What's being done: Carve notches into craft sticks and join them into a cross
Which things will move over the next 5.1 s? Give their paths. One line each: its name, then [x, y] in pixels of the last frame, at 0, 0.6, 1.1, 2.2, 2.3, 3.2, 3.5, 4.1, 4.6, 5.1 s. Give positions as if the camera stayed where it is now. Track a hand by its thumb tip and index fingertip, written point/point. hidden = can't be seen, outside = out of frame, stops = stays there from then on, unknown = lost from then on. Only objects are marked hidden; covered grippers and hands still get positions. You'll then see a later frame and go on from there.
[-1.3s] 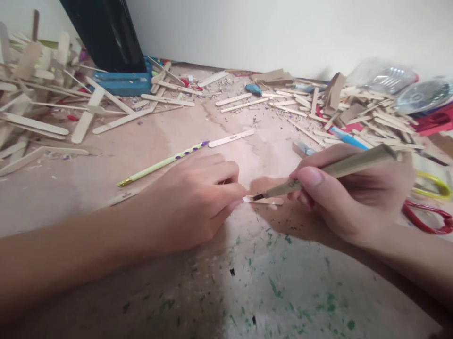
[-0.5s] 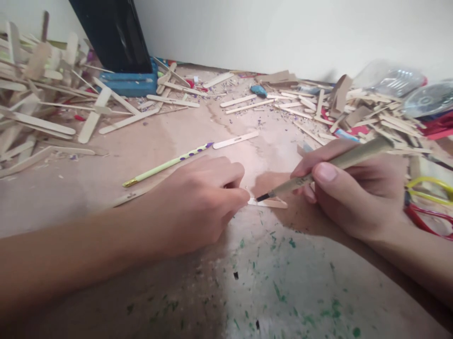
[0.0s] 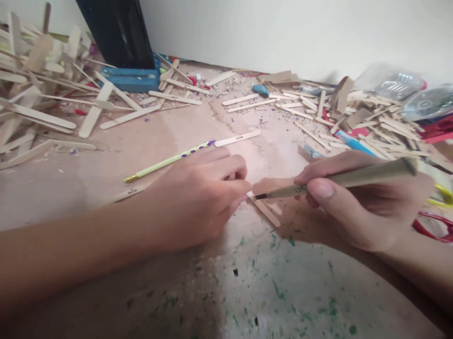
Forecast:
wooden-handled carving knife: [333, 182] [330, 179] [319, 179] hidden hidden hidden [288, 183] stops
left hand: [244, 189]/[242, 197] [261, 223]/[245, 193] [259, 221]/[245, 193] [256, 216]/[241, 200] [256, 217]/[241, 200] [258, 215]/[234, 198] [257, 220]/[234, 198] [256, 218]/[231, 202] [256, 217]/[228, 205] [255, 220]/[231, 202]
right hand: [301, 184]/[300, 201] [294, 177]/[300, 191] [269, 190]/[288, 196] unknown

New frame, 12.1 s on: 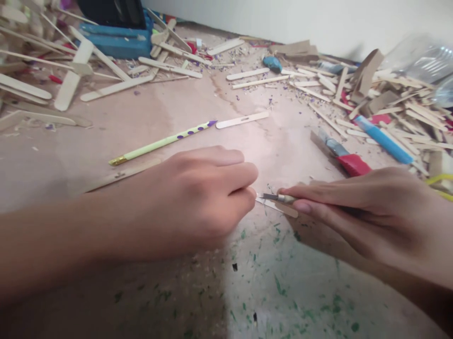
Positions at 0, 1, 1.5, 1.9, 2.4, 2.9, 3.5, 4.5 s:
wooden-handled carving knife: [326, 206] [320, 203] [335, 189] [332, 193] [337, 201] [346, 186] [323, 177] [214, 217]
wooden craft stick with notch marks: [270, 203] [270, 205] [272, 200] [242, 168] [248, 163] [257, 156] [225, 195] [158, 234]
left hand: [245, 193]/[222, 216] [244, 195]/[221, 217] [238, 193]/[229, 211] [232, 214]/[232, 224] [241, 186]/[233, 181] [274, 224]/[266, 164] [239, 299]/[248, 217] [134, 297]/[163, 267]
right hand: [297, 210]/[279, 207] [296, 208]/[264, 199] [300, 192]/[279, 192] [310, 197]/[286, 185] [321, 194]/[295, 193] [325, 175]/[300, 183] [304, 177]/[280, 180] [188, 216]/[185, 223]

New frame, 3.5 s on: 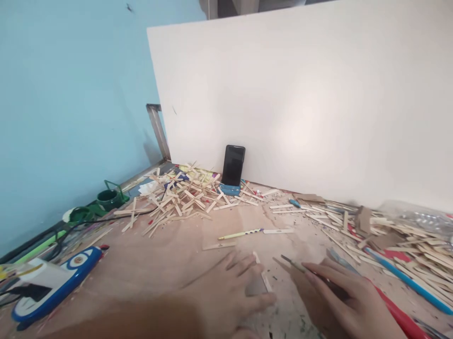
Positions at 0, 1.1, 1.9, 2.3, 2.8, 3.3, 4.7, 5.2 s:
wooden-handled carving knife: [316, 278] [258, 278] [264, 277] [285, 275] [318, 262] [321, 269] [319, 275] [317, 273]
wooden craft stick with notch marks: [263, 272] [224, 286] [225, 289] [238, 283] [285, 265] [282, 264] stops
left hand: outside/[275, 296] [205, 326]/[225, 309] outside/[226, 309] outside/[244, 308] [289, 284]/[279, 273] [286, 298]/[285, 273] [281, 337]/[291, 276] outside/[291, 277]
right hand: [303, 272]/[296, 276] [249, 271]/[243, 280] [252, 265]/[246, 277] [273, 267]/[266, 274] [305, 254]/[296, 256] [310, 260]/[302, 259] [304, 272]/[294, 268] [302, 274]/[293, 268]

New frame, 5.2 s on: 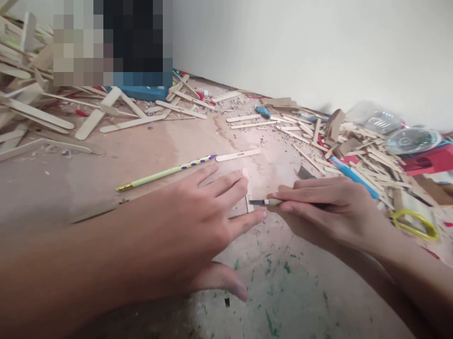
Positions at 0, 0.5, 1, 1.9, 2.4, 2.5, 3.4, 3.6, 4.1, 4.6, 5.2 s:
wooden-handled carving knife: [303, 203] [303, 200] [312, 193] [304, 211] [297, 217] [297, 219] [299, 215] [299, 218] [301, 216] [298, 224] [298, 229]
wooden craft stick with notch marks: [248, 195] [248, 195] [249, 196] [249, 214] [251, 213] [250, 214] [250, 215] [250, 215] [250, 218] stops
left hand: [247, 297]/[261, 211] [245, 289]/[260, 207] [254, 264]/[254, 218] [229, 203]/[230, 224] [232, 216]/[216, 232] [233, 216]/[220, 230] [233, 217]/[212, 232] [232, 214]/[213, 231] [227, 214]/[211, 232] [227, 213]/[207, 234] [221, 219]/[205, 237]
right hand: [279, 207]/[266, 202] [281, 199]/[271, 200] [284, 190]/[277, 196] [290, 210]/[275, 203] [287, 221]/[276, 211] [286, 218]/[276, 210] [280, 214]/[271, 216] [281, 214]/[270, 215] [280, 215]/[270, 208] [285, 226]/[275, 215] [296, 242]/[274, 228]

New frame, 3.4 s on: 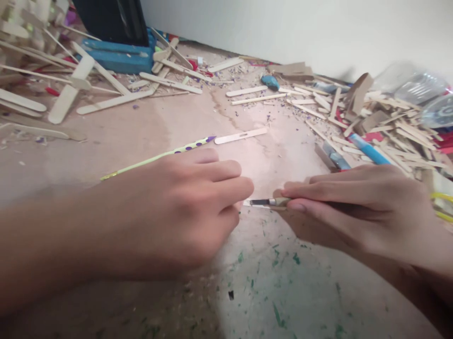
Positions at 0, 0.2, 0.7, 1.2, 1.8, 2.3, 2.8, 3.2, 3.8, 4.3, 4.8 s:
wooden-handled carving knife: [315, 204] [316, 207] [319, 206] [314, 215] [314, 221] [310, 218] [310, 213] stops
left hand: [236, 208]/[214, 223] [235, 205]/[215, 222] [229, 205]/[212, 223] [229, 203]/[208, 226] [223, 210]/[206, 229] [226, 212]/[207, 232] [230, 213]/[207, 229] [226, 212]/[206, 229] [229, 216]/[201, 234] [228, 212]/[203, 229] [224, 213]/[203, 229]
right hand: [292, 203]/[281, 205] [294, 203]/[280, 204] [292, 204]/[281, 196] [298, 217]/[287, 204] [311, 234]/[284, 219] [311, 243]/[281, 210] [286, 219]/[280, 206] [294, 235]/[283, 211] [286, 222]/[281, 210] [289, 226]/[280, 207] [290, 208]/[277, 209]

